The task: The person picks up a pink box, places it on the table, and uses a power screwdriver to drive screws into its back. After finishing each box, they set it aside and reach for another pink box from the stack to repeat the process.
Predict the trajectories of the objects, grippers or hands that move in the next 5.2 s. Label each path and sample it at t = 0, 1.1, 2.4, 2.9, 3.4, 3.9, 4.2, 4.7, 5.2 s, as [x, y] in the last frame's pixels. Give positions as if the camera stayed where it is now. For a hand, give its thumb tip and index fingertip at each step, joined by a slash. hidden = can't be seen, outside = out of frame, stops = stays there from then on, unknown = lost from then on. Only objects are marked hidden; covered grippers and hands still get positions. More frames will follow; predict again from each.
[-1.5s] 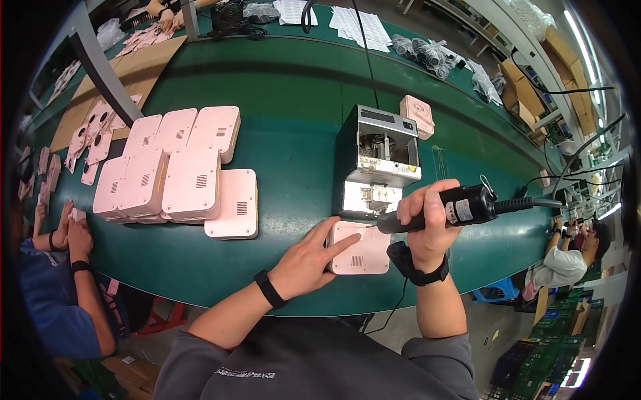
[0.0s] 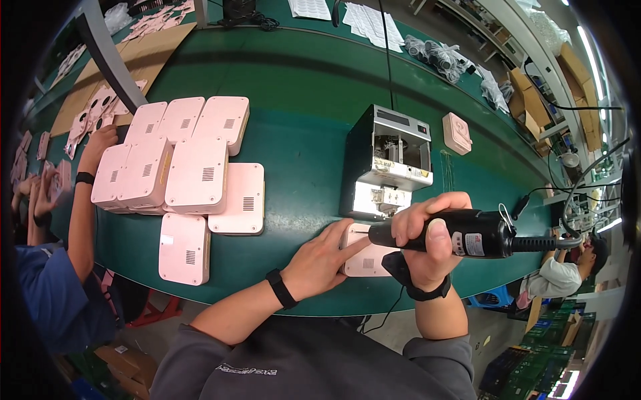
black power screwdriver: hidden [472, 201] [478, 232] [458, 268] [430, 289] [472, 223] [458, 227] [394, 295] [380, 291]
pink plastic box: [369, 250] [353, 258] [370, 256] [354, 253] [346, 252] [350, 257] [342, 252] [322, 252] [314, 251]
left hand: [343, 272]/[371, 238] [321, 271]/[343, 232] [319, 268]/[345, 230] [320, 269]/[345, 229] [321, 268]/[345, 229] [324, 269]/[345, 230] [328, 267]/[346, 229] [333, 267]/[346, 230] [333, 264]/[345, 228]

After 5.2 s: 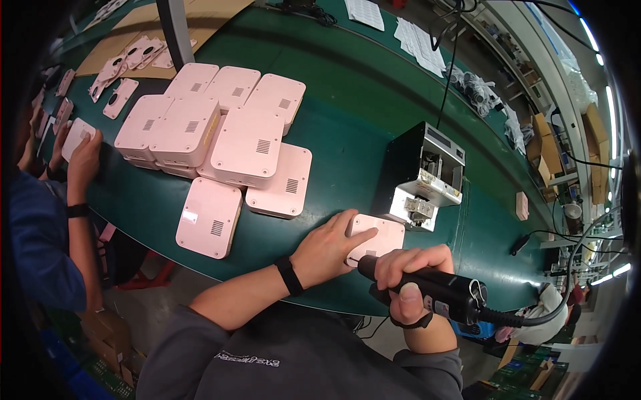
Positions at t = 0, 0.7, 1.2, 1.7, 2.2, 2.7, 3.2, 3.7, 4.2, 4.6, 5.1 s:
black power screwdriver: [426, 285] [456, 285] [463, 284] [465, 275] [497, 238] [493, 252] [496, 214] [484, 246] [474, 244] [491, 225] [472, 232]
pink plastic box: [375, 242] [380, 183] [501, 158] stops
pink plastic box: [208, 217] [208, 217] [208, 217] [272, 273] [382, 259] [379, 257] [377, 251] [376, 250] [376, 250] [383, 248] [383, 248]
left hand: [355, 263]/[377, 230] [332, 194]/[347, 202] [239, 244]/[216, 208] [259, 302]/[262, 258] [356, 282]/[384, 253] [351, 277]/[383, 247] [350, 271]/[382, 243] [346, 271]/[381, 240] [347, 270]/[381, 240] [354, 267]/[388, 239] [354, 270]/[387, 240]
right hand: [410, 293]/[422, 264] [455, 273]/[461, 269] [463, 270]/[465, 268] [463, 262]/[464, 261] [494, 218]/[495, 214] [492, 238]/[491, 232] [493, 200]/[492, 195] [477, 230]/[480, 224] [471, 231]/[473, 226] [492, 213]/[491, 207] [469, 219]/[470, 212]

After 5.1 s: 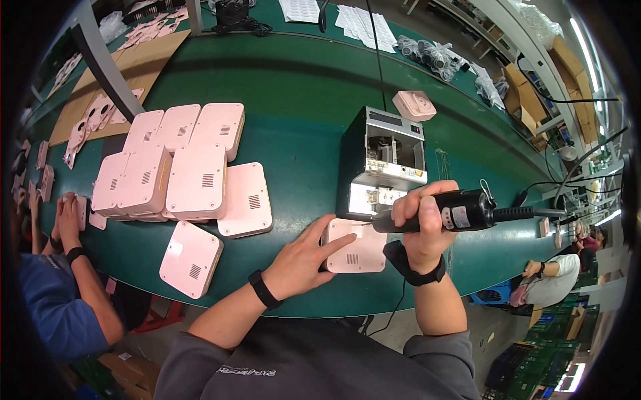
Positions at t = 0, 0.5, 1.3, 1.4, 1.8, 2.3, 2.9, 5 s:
black power screwdriver: [437, 213] [439, 214] [440, 225] [432, 224] [423, 227] [459, 200] [453, 265] [454, 254]
pink plastic box: [355, 245] [355, 247] [368, 251] [368, 252] [369, 251] [347, 244] stops
left hand: [331, 272]/[354, 236] [333, 272]/[355, 237] [346, 274]/[370, 241] [346, 274]/[370, 241] [347, 273]/[371, 242] [323, 271]/[345, 234] stops
right hand: [429, 199]/[430, 191] [431, 196]/[432, 192] [430, 215]/[431, 199] [422, 215]/[425, 200] [402, 219]/[410, 204] [456, 185]/[453, 178] [445, 255]/[448, 242] [447, 246]/[448, 228]

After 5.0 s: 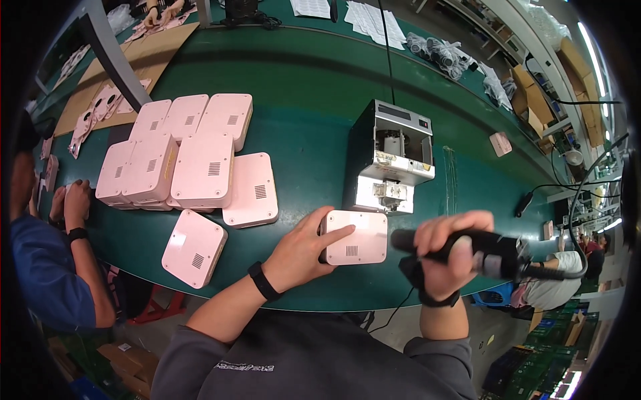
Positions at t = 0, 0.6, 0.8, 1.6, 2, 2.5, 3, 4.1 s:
black power screwdriver: [463, 250] [446, 277] [431, 290] [466, 272] [461, 265] [460, 268] [470, 261] [470, 212]
pink plastic box: [355, 237] [364, 242] [363, 242] [354, 253] [311, 244] [447, 119] stops
pink plastic box: [194, 248] [194, 248] [194, 248] [194, 248] [194, 248] [194, 248] [237, 265] [359, 246]
left hand: [331, 263]/[354, 228] [345, 266]/[365, 231] [347, 266]/[366, 231] [337, 272]/[351, 236] [282, 240]/[308, 244] [338, 218]/[324, 178] [254, 293]/[238, 254] [335, 273]/[353, 233]
right hand: [456, 241]/[457, 223] [447, 272]/[447, 245] [413, 303]/[424, 263] [481, 270]/[470, 247] [465, 252]/[468, 246] [460, 252]/[462, 249] [475, 246]/[473, 243] [465, 193]/[464, 188]

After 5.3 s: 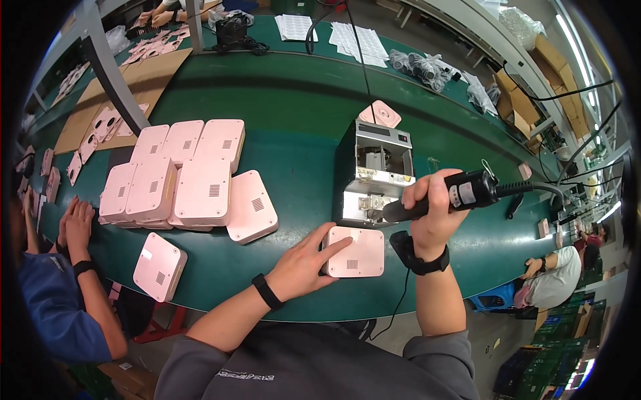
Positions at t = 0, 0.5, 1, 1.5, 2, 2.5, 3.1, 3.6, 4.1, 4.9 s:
black power screwdriver: [443, 197] [429, 212] [431, 214] [441, 214] [417, 223] [441, 219] [453, 255] [440, 265] [459, 224] [433, 268]
pink plastic box: [354, 252] [354, 252] [354, 251] [368, 254] [367, 252] [361, 256] [343, 249] [345, 249] [349, 247] hidden
right hand: [439, 180]/[440, 177] [421, 194]/[421, 191] [424, 199]/[425, 194] [434, 197]/[434, 189] [396, 217]/[403, 205] [434, 203]/[437, 194] [451, 241]/[449, 230] [432, 259]/[436, 248] [458, 206]/[455, 198] [429, 268]/[427, 247]

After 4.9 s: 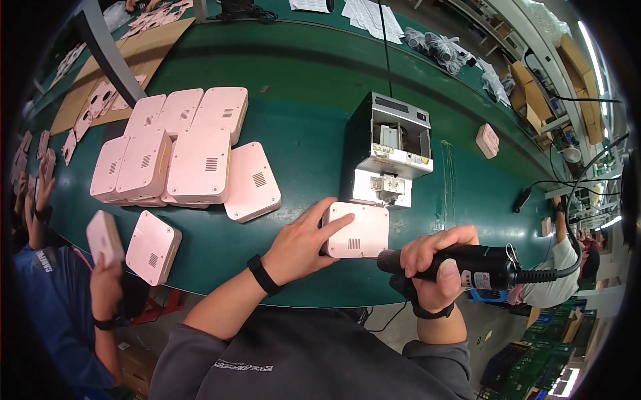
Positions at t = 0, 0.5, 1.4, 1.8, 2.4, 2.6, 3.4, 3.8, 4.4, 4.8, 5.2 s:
black power screwdriver: [451, 265] [450, 262] [464, 242] [468, 199] [430, 283] [425, 281] [407, 291] [490, 263] [452, 271] [460, 268] [453, 239]
pink plastic box: hidden hidden [360, 233] [369, 238] [365, 237] [365, 236] [366, 236] [326, 254] [301, 92] [312, 87] [308, 86]
right hand: [448, 265]/[445, 240] [446, 262]/[445, 236] [463, 231]/[461, 216] [469, 181]/[464, 172] [424, 295]/[431, 255] [405, 295]/[422, 257] [387, 295]/[404, 264] [509, 256]/[502, 242] [441, 259]/[452, 254] [457, 254]/[464, 250] [435, 234]/[441, 234]

